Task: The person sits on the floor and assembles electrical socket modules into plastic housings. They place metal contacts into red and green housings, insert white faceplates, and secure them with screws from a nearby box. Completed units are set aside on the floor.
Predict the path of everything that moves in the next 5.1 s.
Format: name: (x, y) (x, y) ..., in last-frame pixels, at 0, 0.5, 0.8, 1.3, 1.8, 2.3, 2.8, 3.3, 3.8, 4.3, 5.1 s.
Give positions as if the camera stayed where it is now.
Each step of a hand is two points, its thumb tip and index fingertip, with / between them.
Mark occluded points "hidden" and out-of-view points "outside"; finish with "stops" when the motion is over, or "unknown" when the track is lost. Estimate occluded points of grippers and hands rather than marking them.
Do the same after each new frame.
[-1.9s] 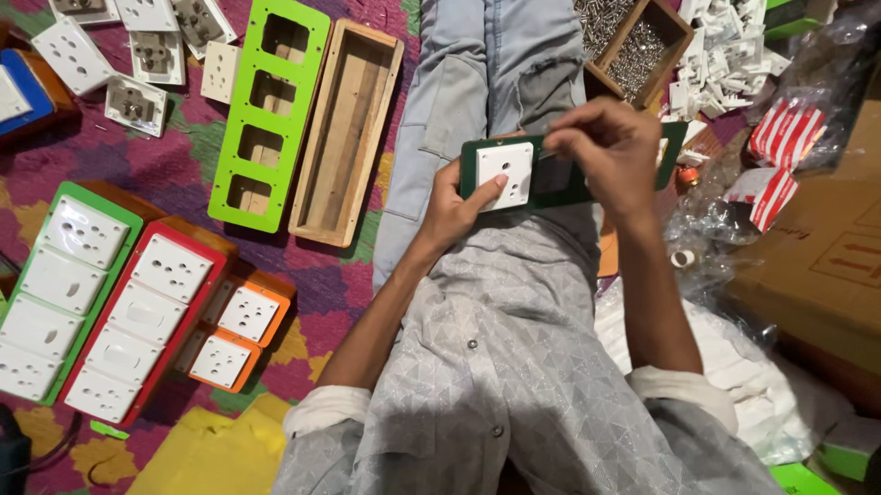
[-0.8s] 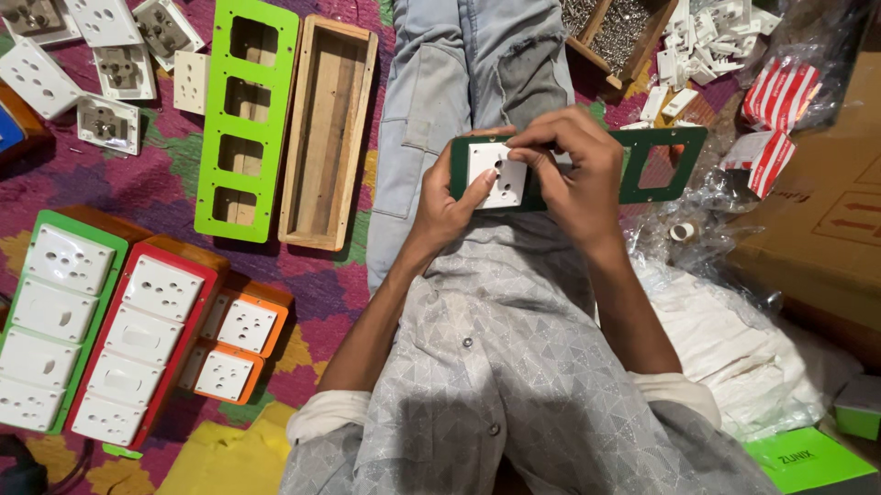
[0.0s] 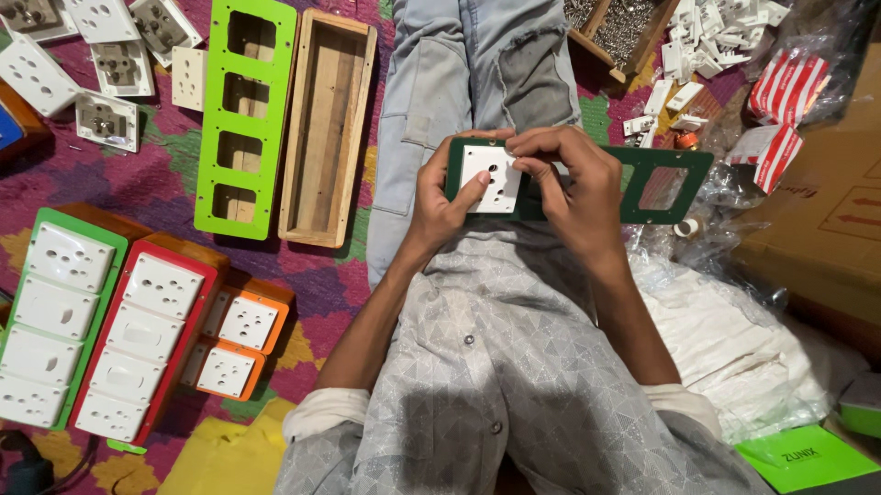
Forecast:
dark green faceplate with four cutouts: (578, 180) (577, 181) (577, 183) (572, 182) (565, 173) (596, 184) (600, 189) (567, 52) outside (433, 27) (428, 31)
white five-pin socket module: (490, 179) (492, 180) (493, 182) (498, 187) (489, 178) (490, 179) (485, 181) (414, 141) (468, 144) stops
left hand: (486, 172)/(490, 137) (486, 174)/(493, 137) (488, 174)/(494, 139) (492, 185)/(496, 142) (481, 170)/(477, 126) (491, 193)/(465, 143) (515, 231)/(461, 149) (458, 193)/(386, 122) (414, 137)/(485, 125) (409, 121)/(486, 118) (404, 123)/(486, 125)
right hand: (521, 152)/(521, 145) (521, 160)/(527, 150) (517, 166)/(520, 156) (496, 169)/(498, 157) (519, 139)/(523, 116) (572, 134)/(600, 140) (565, 137)/(589, 142) (853, 52)/outside (611, 43)/(613, 29) (615, 35)/(619, 28) (618, 46)/(618, 32)

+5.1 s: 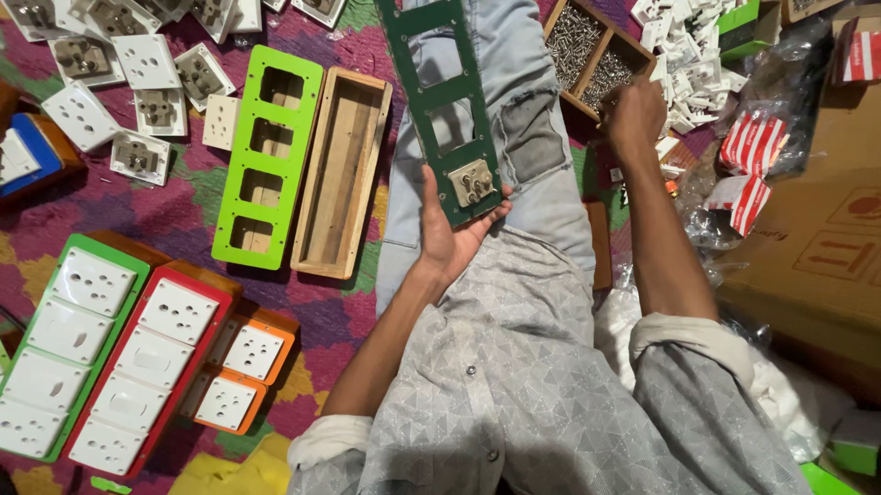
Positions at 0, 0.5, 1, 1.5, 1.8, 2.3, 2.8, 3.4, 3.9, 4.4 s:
dark green faceplate with four cutouts: (443, 91) (447, 94) (444, 91) (427, 53) (425, 57) (401, 46) (388, 64) (414, 37) (397, 53) (396, 54)
white five-pin socket module: (472, 183) (475, 184) (474, 182) (467, 171) (461, 151) (452, 140) (442, 143) (454, 144) stops
left hand: (419, 167)/(492, 171) (423, 167)/(494, 171) (426, 175)/(489, 167) (425, 167)/(464, 156) (415, 146)/(465, 125) (392, 129)/(450, 96) (375, 153)/(436, 100) (402, 133)/(446, 110) (391, 137)/(445, 105) (390, 141)/(446, 110)
right hand: (605, 107)/(605, 95) (612, 78)/(619, 78) (522, 188)/(520, 176) (488, 184)/(489, 173) (491, 164)/(494, 157) unknown

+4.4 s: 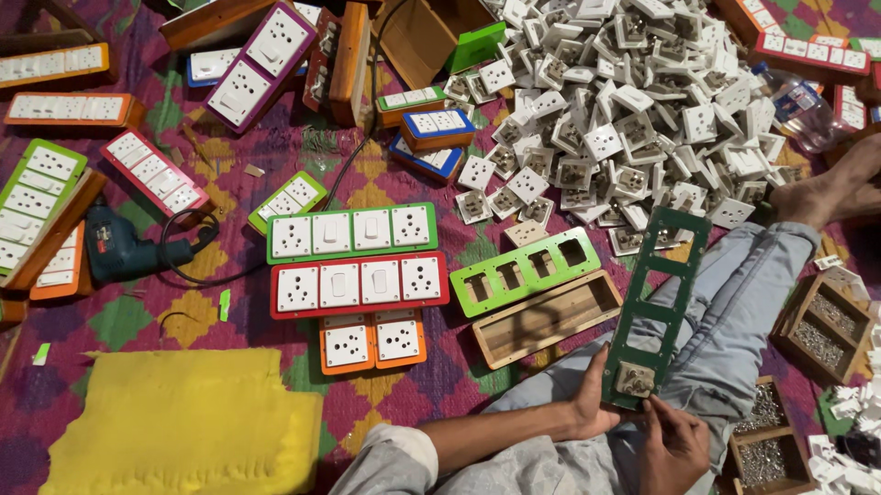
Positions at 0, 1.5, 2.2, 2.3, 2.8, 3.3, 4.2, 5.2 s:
dark green faceplate with four cutouts: (658, 308) (657, 314) (645, 308) (644, 311) (632, 315) (637, 319) (681, 367) (670, 388)
white five-pin socket module: (635, 381) (634, 383) (631, 379) (631, 380) (619, 392) (623, 393) (637, 402) (620, 448)
left hand: (604, 339)/(652, 362) (603, 344)/(652, 372) (597, 338)/(651, 367) (595, 335)/(650, 363) (583, 355)/(634, 380) (586, 354)/(637, 383) (634, 414)/(631, 395) (637, 447)/(638, 438)
right hand: (646, 405)/(657, 400) (640, 405)/(662, 399) (637, 407)/(647, 404) (636, 409)/(651, 405) (635, 426)/(655, 420) (635, 423)/(655, 426) (664, 473)/(687, 425) (785, 428)/(790, 429)

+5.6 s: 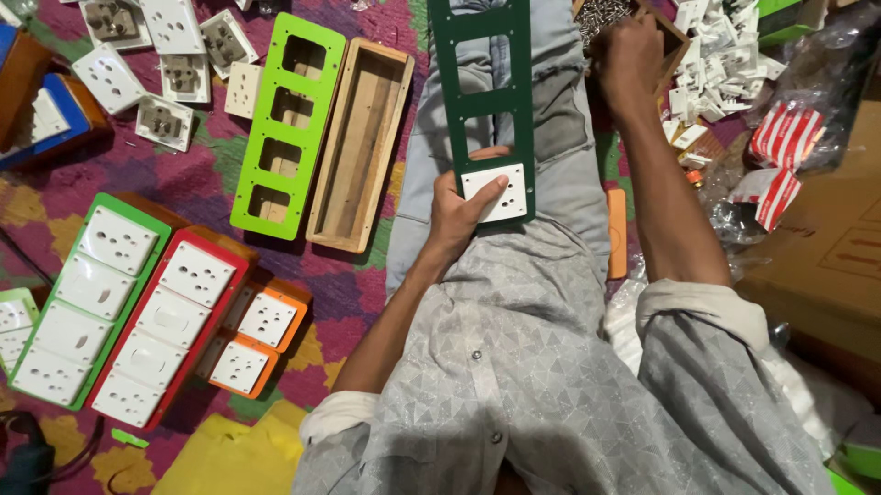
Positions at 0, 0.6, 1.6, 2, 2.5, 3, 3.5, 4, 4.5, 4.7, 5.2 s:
dark green faceplate with four cutouts: (485, 100) (490, 104) (495, 111) (496, 113) (497, 114) (502, 114) (483, 107) (452, 105) (437, 250) (482, 229) (479, 158)
white five-pin socket module: (494, 194) (495, 197) (496, 201) (495, 202) (494, 203) (494, 204) (489, 201) (521, 206) (535, 269) (514, 220) (468, 58)
left hand: (505, 181)/(505, 156) (507, 188)/(508, 162) (510, 192)/(511, 172) (509, 192)/(510, 172) (510, 191)/(508, 170) (509, 193)/(507, 171) (501, 189)/(501, 168) (516, 260)/(490, 185) (472, 297)/(517, 235) (478, 290)/(477, 182) (421, 101)/(494, 77)
right hand: (596, 43)/(589, 36) (606, 32)/(600, 28) (608, 88)/(609, 96) (544, 187)/(540, 182) (520, 188)/(531, 180) (517, 189)/(540, 152) (529, 174)/(540, 151) (562, 178)/(548, 189) (561, 209)/(543, 232) (647, 135)/(582, 154) (627, 88)/(621, 71)

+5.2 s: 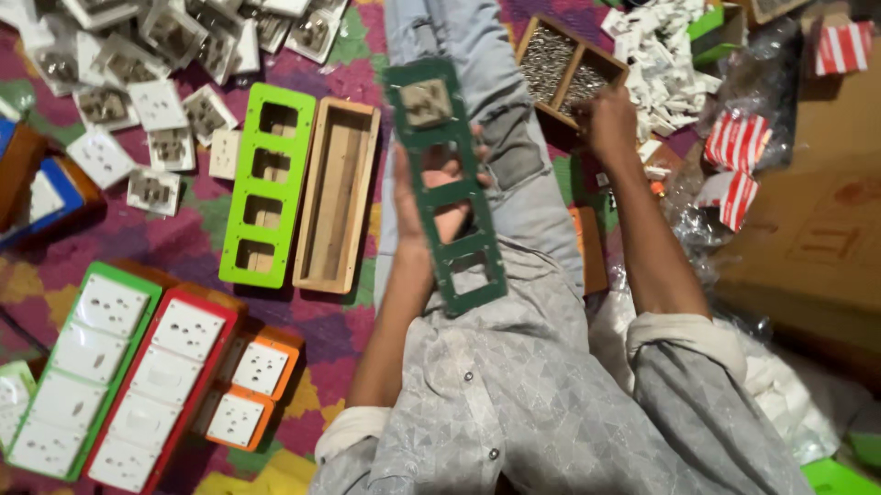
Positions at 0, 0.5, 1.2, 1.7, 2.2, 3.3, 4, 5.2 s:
dark green faceplate with four cutouts: (447, 190) (458, 193) (460, 191) (461, 193) (459, 192) (459, 195) (512, 162) (571, 185)
white five-pin socket module: (425, 103) (440, 111) (444, 111) (443, 110) (442, 111) (442, 111) (436, 121) (500, 192)
left hand: (387, 145)/(452, 117) (402, 150)/(456, 128) (420, 150)/(460, 134) (423, 149)/(460, 136) (420, 153)/(457, 139) (417, 155)/(454, 137) (413, 172)/(429, 144) (505, 205)/(493, 176)
right hand: (582, 112)/(574, 98) (575, 107)/(581, 102) (483, 129)/(481, 117) (474, 131)/(473, 122) (470, 150)/(472, 125) (470, 151)/(476, 141) (590, 195)/(587, 169) (540, 84)/(544, 73)

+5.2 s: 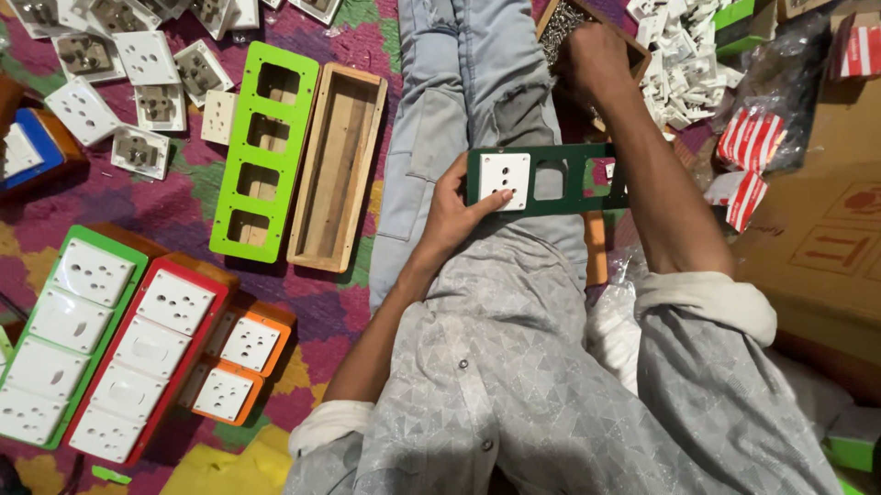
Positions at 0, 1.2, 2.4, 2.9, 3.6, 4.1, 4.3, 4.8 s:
dark green faceplate with four cutouts: (578, 177) (575, 181) (610, 174) (434, 77) (451, 83) stops
white five-pin socket module: (504, 180) (501, 191) (497, 195) (453, 172) (459, 176) stops
left hand: (508, 194)/(498, 163) (504, 201)/(493, 167) (511, 224)/(501, 164) (400, 170)/(464, 139) (407, 148)/(478, 140) (409, 146)/(475, 138) (412, 146)/(476, 138) (411, 149)/(468, 141)
right hand: (552, 68)/(558, 56) (530, 183)/(542, 164) (558, 234)/(542, 130) (624, 75)/(624, 70) (587, 94)/(588, 93) (564, 104)/(573, 102) (511, 149)/(514, 136) (487, 156)/(484, 140)

